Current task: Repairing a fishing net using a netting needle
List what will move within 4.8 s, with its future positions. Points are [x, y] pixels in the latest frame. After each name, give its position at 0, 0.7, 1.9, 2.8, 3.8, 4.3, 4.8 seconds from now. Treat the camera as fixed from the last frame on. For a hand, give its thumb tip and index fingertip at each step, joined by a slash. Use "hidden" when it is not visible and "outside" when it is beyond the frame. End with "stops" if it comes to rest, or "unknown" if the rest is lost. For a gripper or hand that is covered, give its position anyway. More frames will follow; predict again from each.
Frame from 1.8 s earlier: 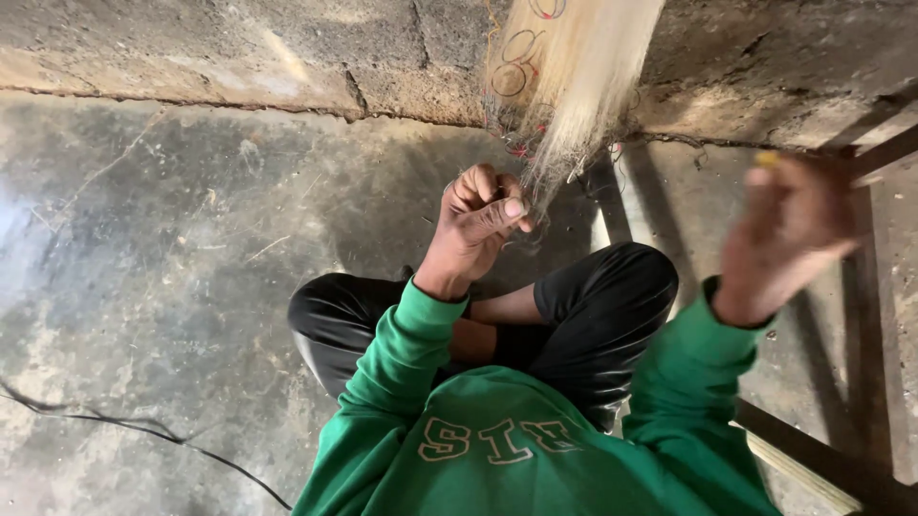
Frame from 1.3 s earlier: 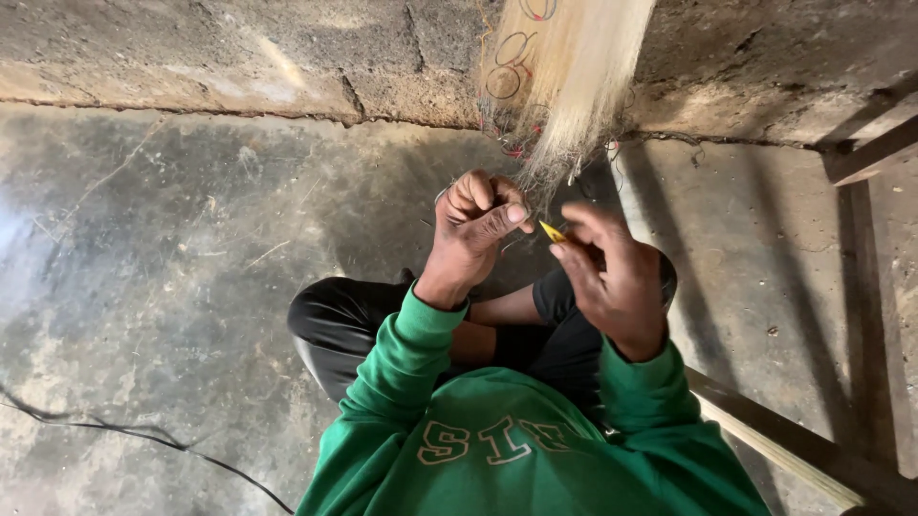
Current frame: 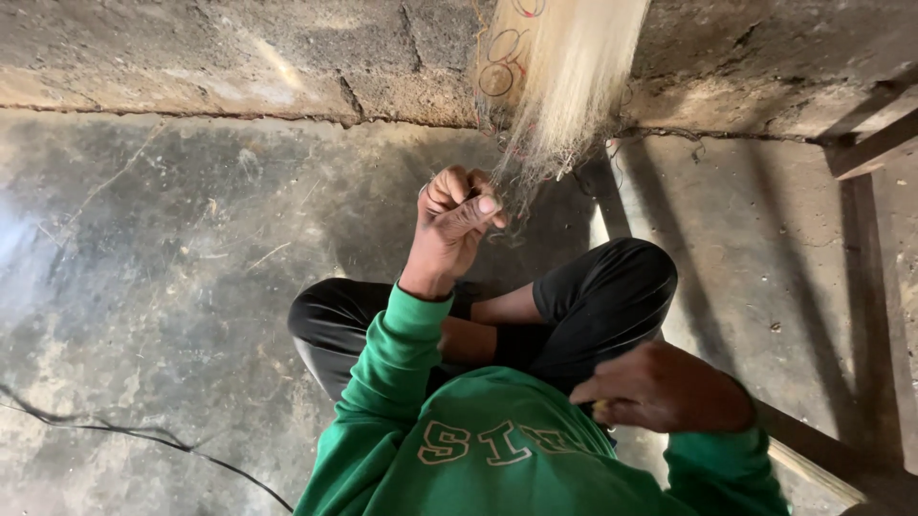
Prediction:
yellow netting needle: [601, 409] [558, 219] [613, 272] [524, 227] [614, 300] [525, 384] [451, 454]
left hand: [495, 203]/[457, 214] [520, 222]/[472, 228] [526, 203]/[491, 217] [492, 213]/[464, 210] [504, 212]/[471, 214] [494, 206]/[450, 211] [498, 204]/[468, 209]
right hand: [591, 417]/[574, 405] [542, 215]/[542, 214] [591, 287]/[603, 281] [526, 210]/[526, 222] [598, 321]/[584, 297] [581, 360]/[555, 346] [460, 484]/[420, 454]

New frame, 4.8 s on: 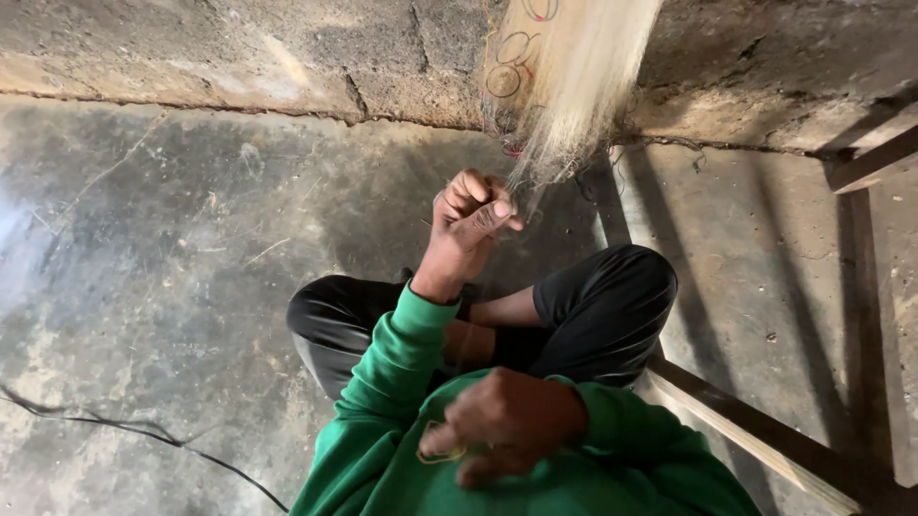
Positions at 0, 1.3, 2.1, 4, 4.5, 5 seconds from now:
yellow netting needle: [456, 453] [539, 218] [534, 218] hidden hidden [614, 158]
left hand: [508, 205]/[477, 209] [506, 214]/[480, 206] [509, 213]/[488, 202] [483, 179]/[473, 179] [448, 155]/[443, 148] [467, 166]/[461, 163]
right hand: [465, 482]/[425, 452] [538, 212]/[540, 216] [539, 212]/[536, 219] unknown

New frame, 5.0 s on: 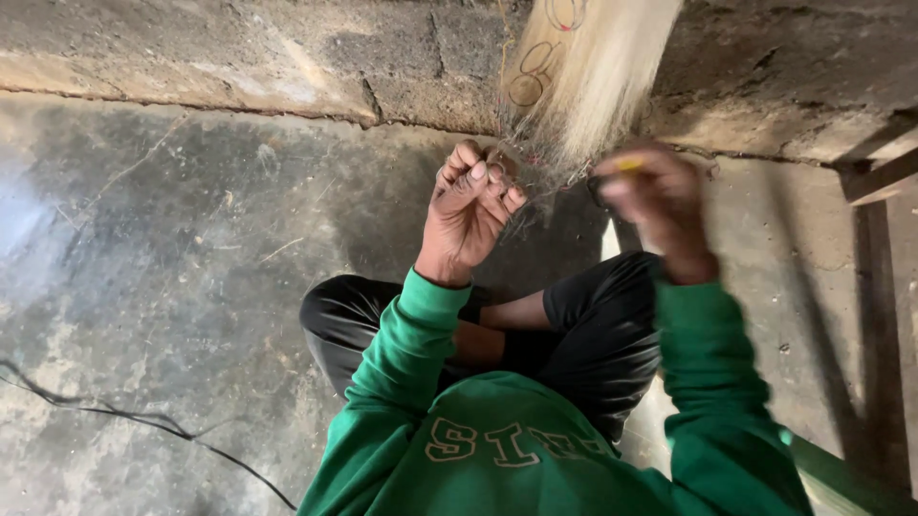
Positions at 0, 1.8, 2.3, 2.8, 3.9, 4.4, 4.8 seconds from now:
yellow netting needle: [628, 165] hidden hidden [550, 210] [785, 323] [586, 454] [550, 321]
white fishing net: [600, 86] [588, 95] [589, 94] [598, 97] [586, 108] [584, 105] [576, 109]
left hand: [482, 169]/[476, 166] [483, 178]/[468, 169] [482, 191]/[476, 178] [501, 206]/[481, 195] [495, 206]/[483, 190] [500, 208]/[472, 191] [454, 215]/[467, 175]

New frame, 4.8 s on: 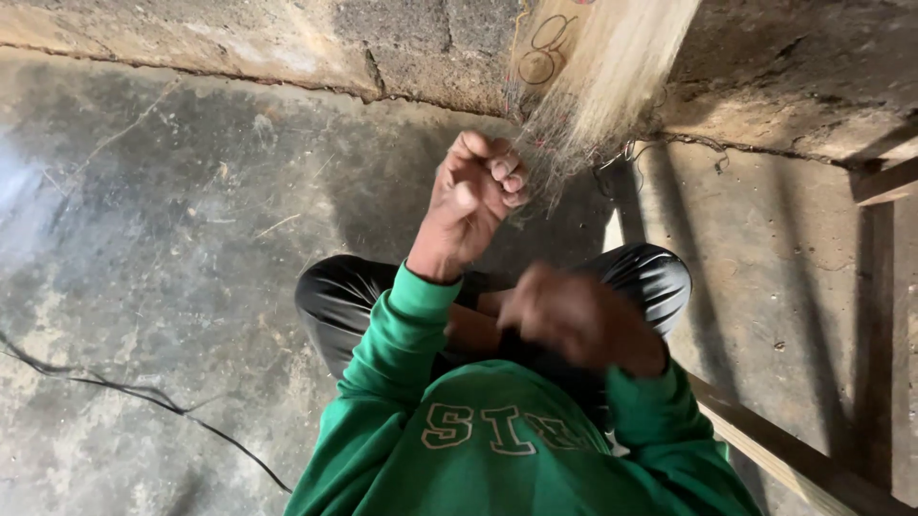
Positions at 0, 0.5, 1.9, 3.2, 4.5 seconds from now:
yellow netting needle: [566, 308] [533, 164] [734, 340] hidden [556, 190]
left hand: [470, 194]/[484, 152] [418, 225]/[481, 162] [489, 175]/[485, 149] [517, 184]/[494, 173] [459, 233]/[476, 146]
right hand: [535, 329]/[520, 336] [536, 166]/[555, 169] [715, 337]/[727, 346] [576, 453]/[556, 472] [569, 203]/[545, 179]

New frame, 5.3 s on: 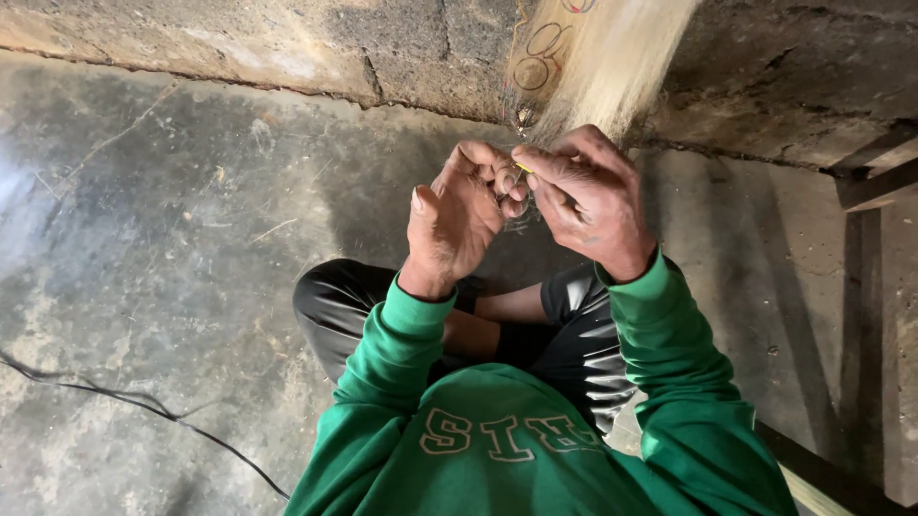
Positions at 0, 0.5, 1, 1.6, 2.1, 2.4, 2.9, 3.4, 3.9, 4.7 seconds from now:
yellow netting needle: [526, 169] [524, 177] [841, 118] [870, 119] [731, 299] [625, 436] [621, 206] [642, 235] [650, 237] [662, 232]
white fishing net: [605, 77] [607, 75] [604, 89] [620, 94] [616, 85] [625, 75] [630, 57] [631, 68] [626, 77] [610, 97]
left hand: [409, 195]/[489, 158] [429, 126]/[512, 149] [496, 161]/[501, 165] [507, 174]/[507, 170] [488, 163]/[496, 154] [508, 182]/[506, 146] [507, 182]/[496, 156] [554, 174]/[542, 160] [562, 180]/[551, 171] [563, 190]/[554, 192]
right hand: [535, 170]/[515, 144] [528, 167]/[524, 173] [811, 133]/[807, 129] [831, 136]/[805, 121] unknown

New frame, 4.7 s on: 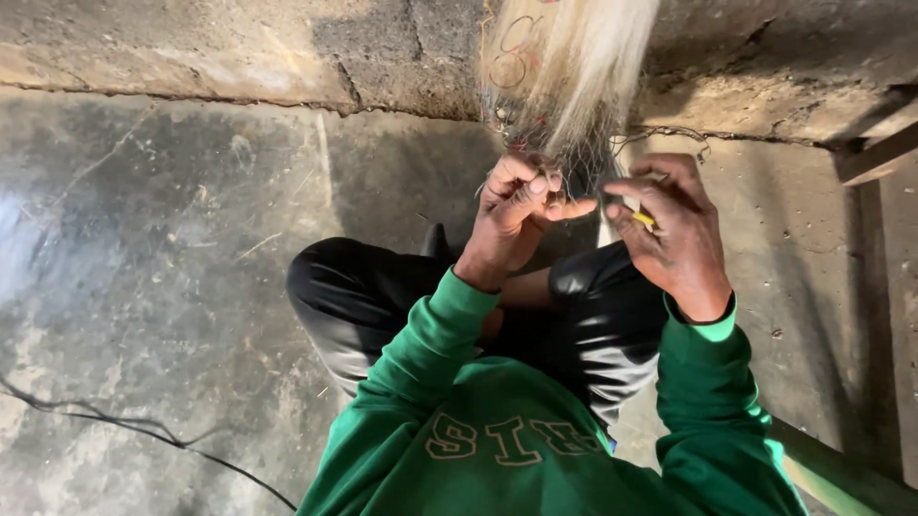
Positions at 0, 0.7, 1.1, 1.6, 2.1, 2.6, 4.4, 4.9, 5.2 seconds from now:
yellow netting needle: [641, 218] [585, 202] [575, 197] [573, 206] [558, 197] [654, 202] hidden [862, 326] hidden
left hand: [538, 182]/[529, 185] [532, 188]/[530, 195] [537, 189]/[536, 197] [524, 187]/[514, 182] [520, 192]/[509, 191] [513, 182]/[504, 183] [441, 176]/[480, 164] [499, 192]/[494, 180] [512, 198]/[504, 185]
right hand: [610, 203]/[610, 184] [595, 209]/[575, 177] [587, 204]/[568, 188] [593, 184]/[571, 176] [552, 178]/[562, 170] [676, 177]/[685, 174] [887, 217]/[851, 225] [780, 345]/[735, 317] [851, 255]/[808, 234]

